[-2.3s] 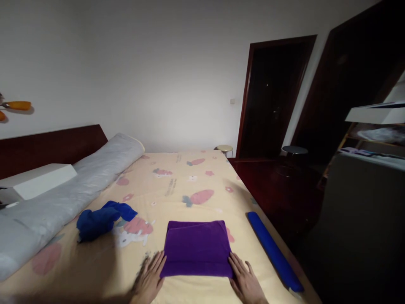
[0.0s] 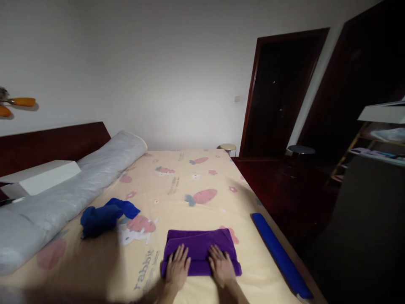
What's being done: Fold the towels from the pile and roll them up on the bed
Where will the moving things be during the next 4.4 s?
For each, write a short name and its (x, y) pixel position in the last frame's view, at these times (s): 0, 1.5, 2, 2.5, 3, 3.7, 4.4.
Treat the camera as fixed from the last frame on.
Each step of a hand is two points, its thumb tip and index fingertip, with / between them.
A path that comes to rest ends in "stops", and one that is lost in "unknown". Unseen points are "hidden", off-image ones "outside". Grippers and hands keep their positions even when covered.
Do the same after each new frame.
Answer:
left hand: (188, 262)/(188, 249) (175, 274)/(184, 260) (173, 262)/(176, 251) (177, 259)/(177, 247) (198, 280)/(204, 262) (176, 262)/(181, 258) (180, 264)/(184, 248)
right hand: (210, 258)/(208, 250) (217, 275)/(212, 260) (225, 263)/(225, 252) (220, 256)/(221, 247) (212, 280)/(204, 262) (228, 264)/(223, 262) (215, 264)/(213, 247)

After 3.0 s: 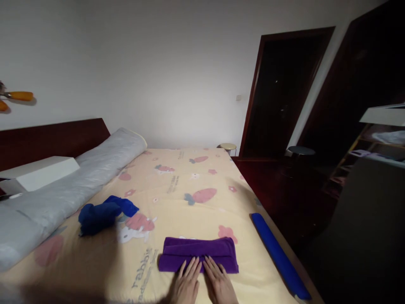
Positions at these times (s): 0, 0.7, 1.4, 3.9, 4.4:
purple towel: (199, 253) (199, 258) (198, 253) (232, 244) (253, 220)
left hand: (196, 279)/(202, 261) (174, 261)/(180, 256) (178, 262)/(182, 246) (207, 303)/(209, 273) (207, 302)/(212, 282)
right hand: (210, 278)/(202, 260) (227, 263)/(221, 261) (213, 263)/(211, 246) (231, 223)/(241, 217) (258, 189)/(264, 185)

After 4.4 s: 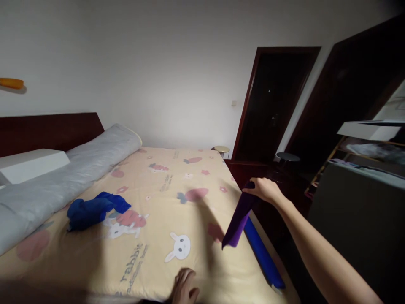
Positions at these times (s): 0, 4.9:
purple towel: (239, 216) (241, 234)

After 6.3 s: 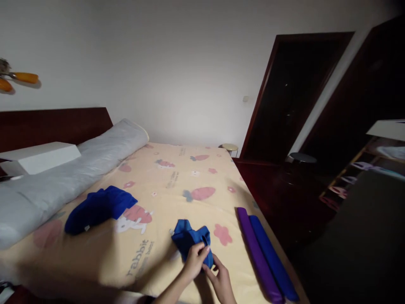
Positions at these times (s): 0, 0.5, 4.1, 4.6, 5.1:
medium blue towel: (191, 241) (204, 258) (182, 249) (181, 251) (187, 247)
left hand: (212, 247)/(204, 258) (191, 236)/(186, 228) (97, 273)/(102, 271) (122, 230)/(123, 227) (137, 221)/(141, 217)
right hand: (204, 263)/(203, 253) (236, 230)/(230, 231) (251, 290)/(251, 292) (241, 229)/(237, 229) (232, 228)/(230, 225)

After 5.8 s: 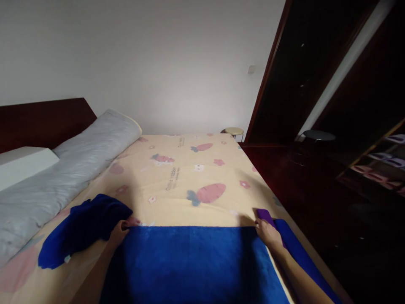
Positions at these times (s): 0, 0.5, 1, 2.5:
left hand: (129, 228)/(129, 223) (175, 245)/(176, 230) (177, 243)/(179, 227) outside/(142, 273)
right hand: (257, 227)/(254, 225) (200, 246)/(200, 231) (203, 243)/(203, 230) outside/(227, 281)

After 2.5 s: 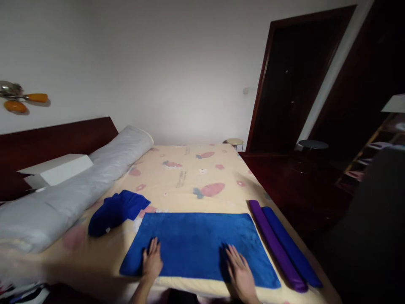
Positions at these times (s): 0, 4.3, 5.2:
left hand: (157, 259)/(161, 242) (163, 243)/(165, 230) (187, 223)/(189, 214)
right hand: (227, 262)/(224, 248) (227, 252)/(230, 240) (209, 225)/(208, 217)

